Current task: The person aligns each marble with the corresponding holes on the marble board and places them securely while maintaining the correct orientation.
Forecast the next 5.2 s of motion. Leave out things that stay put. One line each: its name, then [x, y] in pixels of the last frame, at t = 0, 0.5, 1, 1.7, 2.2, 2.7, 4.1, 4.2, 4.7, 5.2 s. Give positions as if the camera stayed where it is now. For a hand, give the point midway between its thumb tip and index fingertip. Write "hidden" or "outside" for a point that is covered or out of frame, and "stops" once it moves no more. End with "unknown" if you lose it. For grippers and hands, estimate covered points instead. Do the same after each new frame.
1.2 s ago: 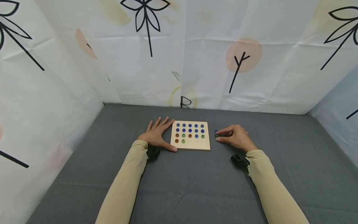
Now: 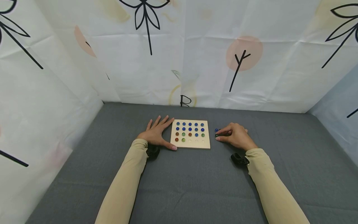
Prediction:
green glass marble: [216, 135] [217, 134] [212, 133] [202, 137] [196, 139] [193, 140] [190, 139] stops
right hand: [217, 137] [217, 136] [212, 135] [202, 138] [195, 141] [192, 142] [188, 141] [188, 141] [190, 140] [199, 133]

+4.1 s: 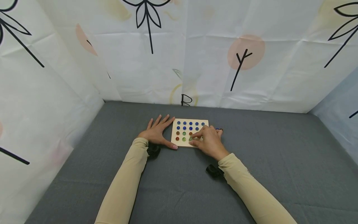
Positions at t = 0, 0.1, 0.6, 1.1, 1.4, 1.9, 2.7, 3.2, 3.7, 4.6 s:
right hand: [189, 140] [189, 141] [191, 140] [200, 133] [205, 129] [214, 125] [222, 128] [222, 130] stops

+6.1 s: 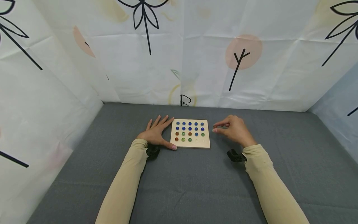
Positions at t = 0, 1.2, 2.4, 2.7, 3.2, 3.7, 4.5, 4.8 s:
amber-red glass marble: [214, 127] [203, 135] [200, 139] [199, 139] [197, 139] stops
right hand: [214, 129] [203, 137] [198, 142] [197, 142] [195, 142] [194, 142] [199, 138] [205, 133]

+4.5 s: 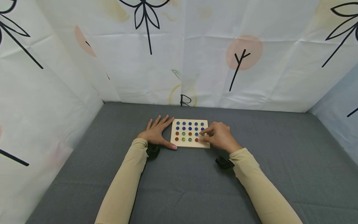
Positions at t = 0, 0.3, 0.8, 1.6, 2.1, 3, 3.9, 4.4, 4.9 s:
blue glass marble: hidden hidden [216, 129] [216, 129] [216, 129] [217, 130] [214, 131] [210, 135] [206, 140]
right hand: [199, 138] [205, 133] [213, 129] [217, 130] [216, 130] [217, 131] [214, 132] [210, 137] [206, 142]

